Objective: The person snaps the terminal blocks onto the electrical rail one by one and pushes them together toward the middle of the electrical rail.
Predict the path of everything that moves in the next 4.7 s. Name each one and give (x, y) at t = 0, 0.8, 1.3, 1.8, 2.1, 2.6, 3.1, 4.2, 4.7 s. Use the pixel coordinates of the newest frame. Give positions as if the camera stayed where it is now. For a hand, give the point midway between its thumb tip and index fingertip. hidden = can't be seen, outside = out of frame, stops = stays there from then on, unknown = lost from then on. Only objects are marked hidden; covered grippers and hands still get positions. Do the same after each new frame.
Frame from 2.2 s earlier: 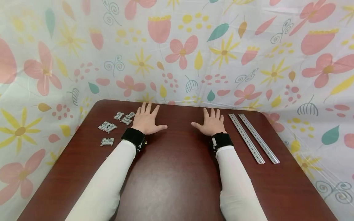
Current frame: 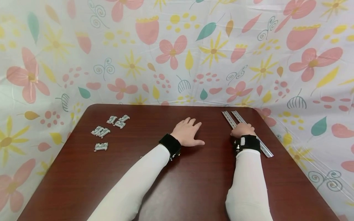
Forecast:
slotted metal DIN rail: (239, 133) (238, 132) (238, 132) (228, 130) (220, 129) (203, 127) (187, 128) (173, 135) (170, 137)

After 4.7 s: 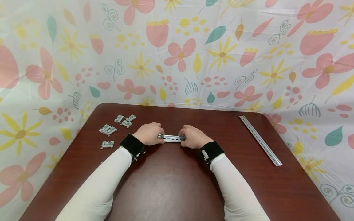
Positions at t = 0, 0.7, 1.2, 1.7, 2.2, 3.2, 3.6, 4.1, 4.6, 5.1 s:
left hand: (168, 141) (165, 143) (160, 143) (149, 133) (125, 123) (113, 129) (111, 127) (110, 126) (108, 128) (107, 128)

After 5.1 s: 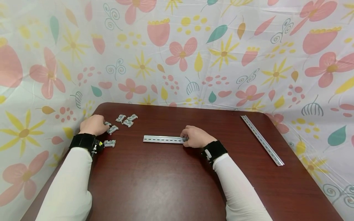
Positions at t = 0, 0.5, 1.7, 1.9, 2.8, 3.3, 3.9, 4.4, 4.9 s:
gray terminal block: (106, 124) (114, 119) (143, 123) (149, 125) (162, 133) (164, 134) (166, 129) (167, 126) (166, 125)
left hand: (109, 127) (120, 121) (149, 123) (155, 125) (168, 133) (171, 135) (169, 129) stops
right hand: (188, 141) (188, 141) (185, 140) (183, 139) (173, 136) (174, 138) (176, 133) (176, 130) (176, 130)

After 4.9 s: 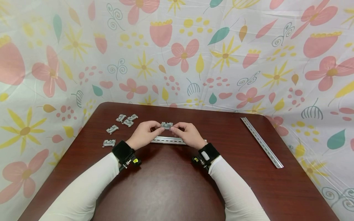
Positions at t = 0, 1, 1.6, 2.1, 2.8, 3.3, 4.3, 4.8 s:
gray terminal block: (166, 126) (168, 130) (170, 131) (172, 133) (167, 139) stops
left hand: (168, 130) (171, 133) (172, 134) (167, 139) (164, 142) stops
right hand: (176, 130) (176, 131) (177, 134) (179, 135) (175, 134) (174, 136) stops

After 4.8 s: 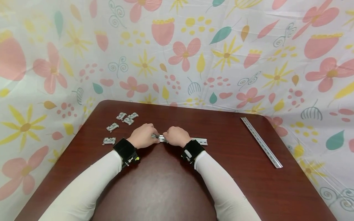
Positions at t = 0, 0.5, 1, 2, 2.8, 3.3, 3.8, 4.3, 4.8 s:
left hand: (164, 140) (164, 140) (164, 140) (165, 140) (162, 136) (148, 126) (131, 120) (120, 129) (116, 131)

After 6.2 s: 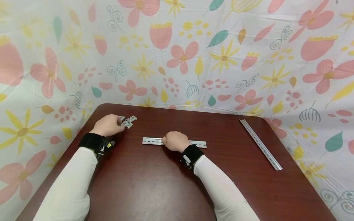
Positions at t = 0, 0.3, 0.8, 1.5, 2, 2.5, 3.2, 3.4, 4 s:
gray terminal block: (123, 123) (129, 123) (140, 127) (151, 131) (155, 131) (157, 131) (160, 127) (160, 127) (159, 124)
left hand: (127, 127) (133, 125) (145, 129) (155, 133) (160, 133) (162, 132) (163, 131) (162, 129) (160, 127)
right hand: (173, 142) (173, 143) (173, 143) (171, 139) (167, 133) (167, 132) (169, 129) stops

